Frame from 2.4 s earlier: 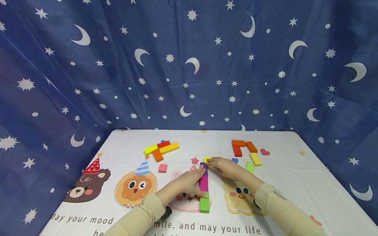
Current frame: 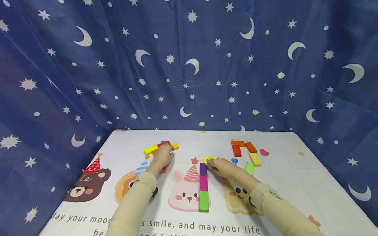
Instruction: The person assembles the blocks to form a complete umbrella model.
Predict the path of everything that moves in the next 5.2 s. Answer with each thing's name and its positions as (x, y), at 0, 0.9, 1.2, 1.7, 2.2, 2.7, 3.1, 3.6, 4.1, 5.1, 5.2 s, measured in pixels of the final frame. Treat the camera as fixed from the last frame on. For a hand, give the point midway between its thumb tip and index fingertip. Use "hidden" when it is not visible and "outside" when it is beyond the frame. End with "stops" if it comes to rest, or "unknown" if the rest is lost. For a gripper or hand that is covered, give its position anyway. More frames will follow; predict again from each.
long golden yellow block: (174, 147) (172, 148) (171, 147) (174, 149) (178, 152) (182, 153) (187, 155) (193, 158) (196, 160) (198, 159) (199, 159)
left hand: (173, 152) (168, 149) (169, 150) (170, 151) (175, 153) (179, 154) (184, 155) (190, 158) (193, 160) (196, 163) (198, 164)

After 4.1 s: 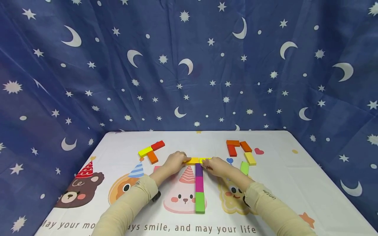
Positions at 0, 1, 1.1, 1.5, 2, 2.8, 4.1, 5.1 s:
left hand: (188, 161) (191, 164) (193, 164) (194, 162) (196, 164) (197, 167) stops
right hand: (203, 168) (203, 168) (202, 168) (203, 168) (203, 168) (206, 166) (221, 162) (239, 168)

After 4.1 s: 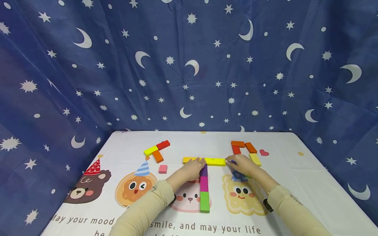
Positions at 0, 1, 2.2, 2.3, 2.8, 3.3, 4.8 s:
light green block: hidden (249, 169) (249, 168) (249, 168) (242, 164) (232, 159) (228, 157)
right hand: (226, 163) (244, 168) (248, 171) (248, 170) (241, 166) (231, 159) (226, 158)

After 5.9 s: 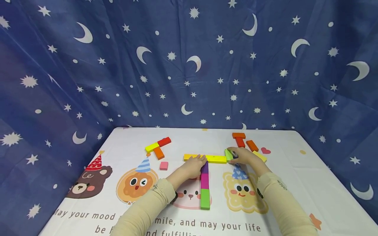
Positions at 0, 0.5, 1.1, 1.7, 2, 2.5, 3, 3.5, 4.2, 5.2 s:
pale yellow block: (260, 156) (260, 156) (260, 156) (260, 156) (260, 156) (260, 156) (260, 156) (255, 155) (257, 156) (238, 143)
right hand: (227, 156) (227, 156) (227, 157) (228, 157) (228, 156) (227, 156) (232, 155) (256, 154) (260, 160) (240, 147)

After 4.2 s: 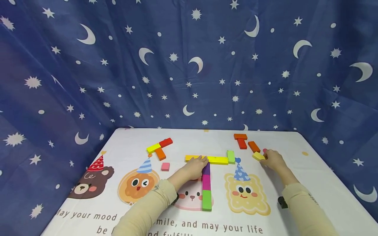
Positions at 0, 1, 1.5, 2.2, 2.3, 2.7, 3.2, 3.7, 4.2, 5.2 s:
pale yellow block: (259, 157) (240, 144) (228, 143) (223, 144) stops
right hand: (262, 161) (242, 148) (230, 145) (225, 146) (225, 147) (225, 148) (225, 147) (225, 148) (227, 147) (242, 146)

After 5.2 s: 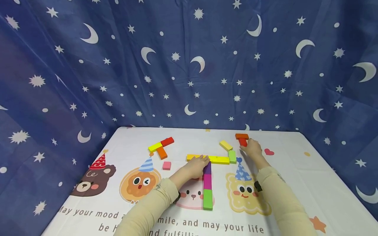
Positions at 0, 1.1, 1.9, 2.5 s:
red block: (243, 142) (240, 143) (236, 138) (222, 136)
right hand: (244, 146) (242, 148) (240, 141) (225, 138)

